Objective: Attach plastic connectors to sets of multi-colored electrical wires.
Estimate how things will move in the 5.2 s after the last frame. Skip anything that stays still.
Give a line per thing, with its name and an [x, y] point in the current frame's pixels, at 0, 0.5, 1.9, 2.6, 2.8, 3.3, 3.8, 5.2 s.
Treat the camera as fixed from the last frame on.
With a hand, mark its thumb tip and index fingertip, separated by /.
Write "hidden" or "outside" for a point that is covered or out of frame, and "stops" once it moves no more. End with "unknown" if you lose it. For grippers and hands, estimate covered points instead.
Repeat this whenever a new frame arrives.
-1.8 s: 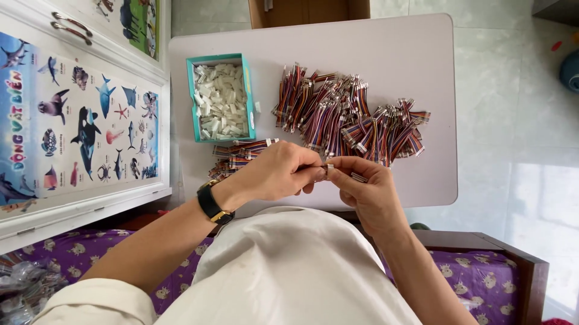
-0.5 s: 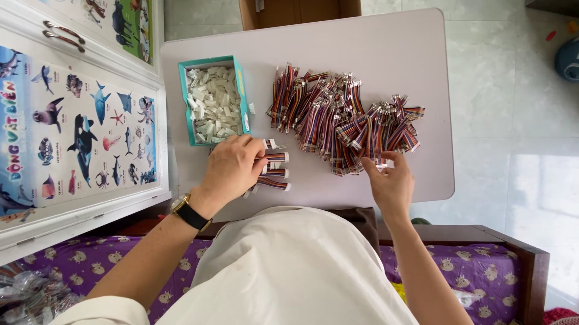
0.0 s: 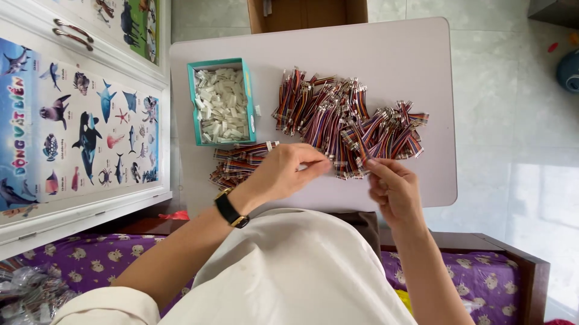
multi-colored ribbon wire: [360, 147] [325, 159] [314, 189] [319, 186] [303, 191] [298, 189] [320, 182] [318, 171]
white plastic connector: hidden hidden [338, 175] [335, 177] [334, 182] [334, 184] [332, 180] [325, 172]
left hand: [326, 164]/[329, 171] [326, 133]/[339, 134] [328, 185]/[335, 183] [328, 192]/[332, 192] [322, 194]/[325, 198] [321, 192]/[324, 195] [318, 189]/[320, 194] [315, 175]/[309, 194]
right hand: [373, 163]/[373, 163] [330, 181]/[328, 180] [347, 157]/[339, 162] [344, 181]/[332, 170] [346, 182]/[333, 171] [345, 186]/[334, 174] [343, 181]/[332, 170] [323, 176]/[322, 166]

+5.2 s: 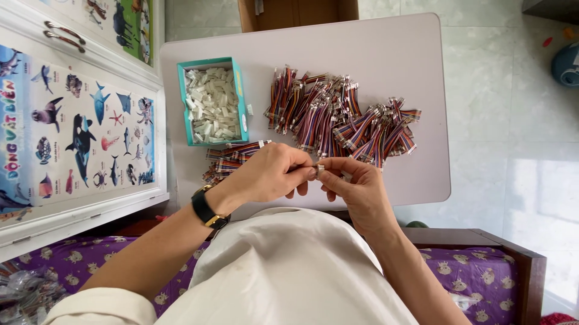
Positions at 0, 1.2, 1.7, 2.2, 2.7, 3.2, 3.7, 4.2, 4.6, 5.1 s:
multi-colored ribbon wire: hidden [359, 159] [329, 156] [318, 197] [302, 190] [319, 198] [293, 193] [319, 187] [319, 185] [317, 179]
white plastic connector: hidden hidden hidden hidden [334, 171] [329, 197] [329, 188] [329, 187] [325, 185] [324, 180]
left hand: [310, 173]/[304, 192] [331, 169]/[343, 162] [336, 159]/[346, 155] [338, 183]/[345, 188] [323, 186]/[330, 188] [321, 206]/[325, 211] [318, 197]/[320, 202] [317, 196]/[322, 197] [319, 194]/[319, 199] [318, 189]/[319, 191]
right hand: [319, 174]/[318, 164] [366, 174]/[356, 177] [329, 189]/[328, 198] [341, 161]/[332, 159] [340, 177]/[332, 162] [330, 196]/[322, 179] [340, 191]/[332, 178] [338, 189]/[333, 178] [326, 190]/[326, 181] [324, 183]/[327, 175]

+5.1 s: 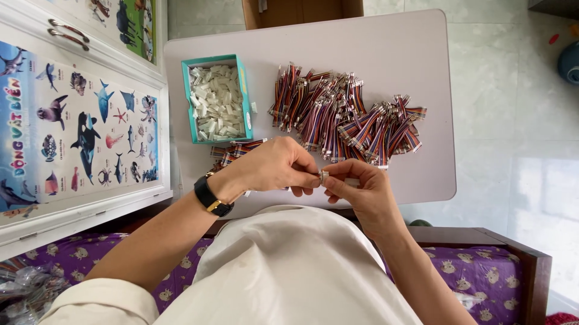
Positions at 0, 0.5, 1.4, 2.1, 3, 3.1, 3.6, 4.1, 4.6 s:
multi-colored ribbon wire: [317, 176] [315, 172] [310, 165] [317, 158] hidden hidden hidden hidden hidden
multi-colored ribbon wire: hidden hidden hidden hidden [346, 147] [341, 145] [333, 158] [336, 165] [317, 178]
white plastic connector: [324, 177] [323, 172] [324, 165] [325, 160] hidden hidden hidden hidden hidden
left hand: [317, 186]/[319, 188] [311, 178]/[306, 191] [313, 158]/[309, 163] [313, 164]/[307, 168] [317, 159]/[326, 158] [340, 152]/[348, 160] [339, 138]/[351, 140] [339, 173]/[343, 176] [327, 177]/[333, 176]
right hand: [324, 180]/[326, 172] [323, 176]/[323, 167] [324, 167]/[324, 161] [326, 164]/[325, 158] [353, 161]/[348, 168] [343, 167]/[336, 173] [333, 182]/[339, 203] [346, 156]/[340, 157] [344, 165]/[336, 150]

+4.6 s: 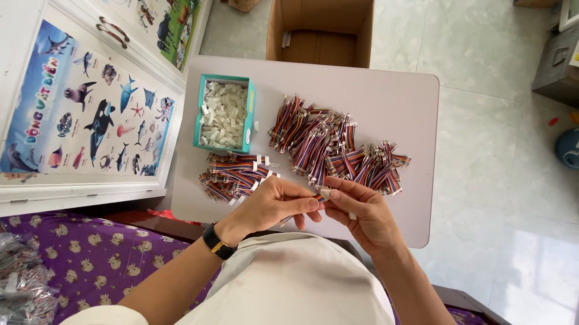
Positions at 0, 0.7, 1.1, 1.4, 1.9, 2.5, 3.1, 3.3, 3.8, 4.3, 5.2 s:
multi-colored ribbon wire: [308, 204] [290, 212] [315, 205] [315, 203] [314, 200] [315, 204] [317, 198] [315, 197] [314, 191] [310, 190] [262, 165]
white plastic connector: [326, 192] [324, 209] [325, 205] [326, 204] [324, 201] [323, 206] [324, 200] [322, 200] [321, 193] [316, 191] hidden
left hand: [317, 204]/[322, 205] [311, 215]/[311, 220] [310, 213]/[315, 215] [312, 209]/[315, 213] [312, 207]/[312, 214] [312, 209]/[313, 216] [315, 207]/[312, 217] [313, 202]/[308, 216] [309, 196]/[302, 208] [305, 194]/[300, 210] [298, 269]/[316, 253]
right hand: [336, 197]/[331, 181] [333, 210]/[324, 200] [334, 207]/[326, 197] [334, 206]/[327, 195] [332, 204]/[327, 194] [328, 209]/[324, 200] [328, 204]/[328, 195] [321, 203]/[321, 196] [319, 198]/[321, 191] [317, 193]/[316, 190] [367, 186]/[366, 192]

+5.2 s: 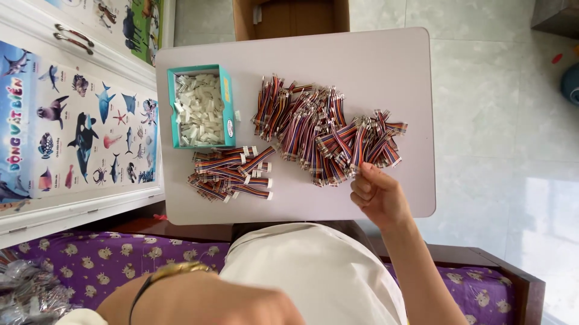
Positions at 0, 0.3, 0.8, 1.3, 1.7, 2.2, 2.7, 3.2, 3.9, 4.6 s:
multi-colored ribbon wire: [358, 149] [335, 158] [318, 166] [311, 199] [305, 209] [289, 192] [281, 201] [276, 208] [273, 201] [303, 191]
left hand: [300, 272]/[315, 253] [331, 174]/[344, 172] [325, 156]/[334, 153] [325, 186]/[335, 186] [327, 189]/[334, 193] [305, 174]/[313, 174] [302, 192]/[307, 185] [303, 203]/[307, 203] [302, 197]/[304, 199] [301, 199]/[309, 194]
right hand: [365, 167]/[365, 173] [346, 188]/[330, 185] [321, 192]/[312, 200] [341, 170]/[329, 174] [324, 173]/[316, 173] [324, 179]/[318, 148] [321, 180]/[313, 171] [324, 184]/[312, 171] [325, 186]/[314, 174] [323, 188]/[313, 176]

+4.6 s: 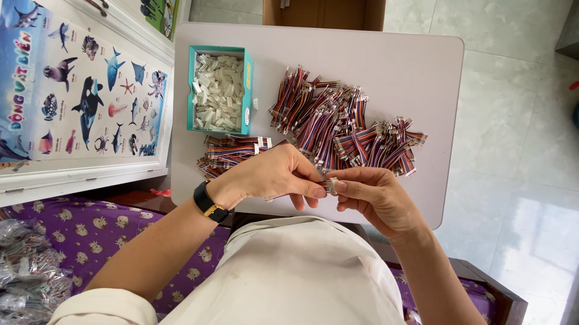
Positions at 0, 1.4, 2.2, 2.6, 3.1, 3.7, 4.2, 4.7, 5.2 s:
teal box of white connectors: [219, 90] [219, 90] [219, 90] [219, 90] [219, 90] [219, 90] [219, 90] [225, 92] [233, 95]
multi-colored ribbon wire: [322, 187] [314, 179] [320, 164] [317, 167] [302, 165] [279, 162] [236, 160] stops
white plastic connector: [333, 186] [318, 179] [326, 164] [321, 166] [301, 161] [270, 154] hidden hidden hidden
handful of white plastic connectors: hidden hidden hidden hidden hidden hidden hidden [209, 83] [249, 51]
left hand: [322, 196]/[329, 192] [312, 184]/[308, 196] [309, 166]/[309, 163] [305, 173]/[302, 174] [288, 170]/[283, 172] [254, 159]/[247, 159] [218, 150]/[213, 145] [168, 115]/[168, 101] [220, 155]/[213, 136]
right hand: [342, 187]/[333, 173] [318, 183]/[317, 174] [331, 167]/[327, 159] [325, 167]/[321, 159] [304, 163]/[303, 156] [272, 155]/[272, 150] [195, 113]/[174, 85] [216, 92]/[209, 88] [251, 41]/[242, 39]

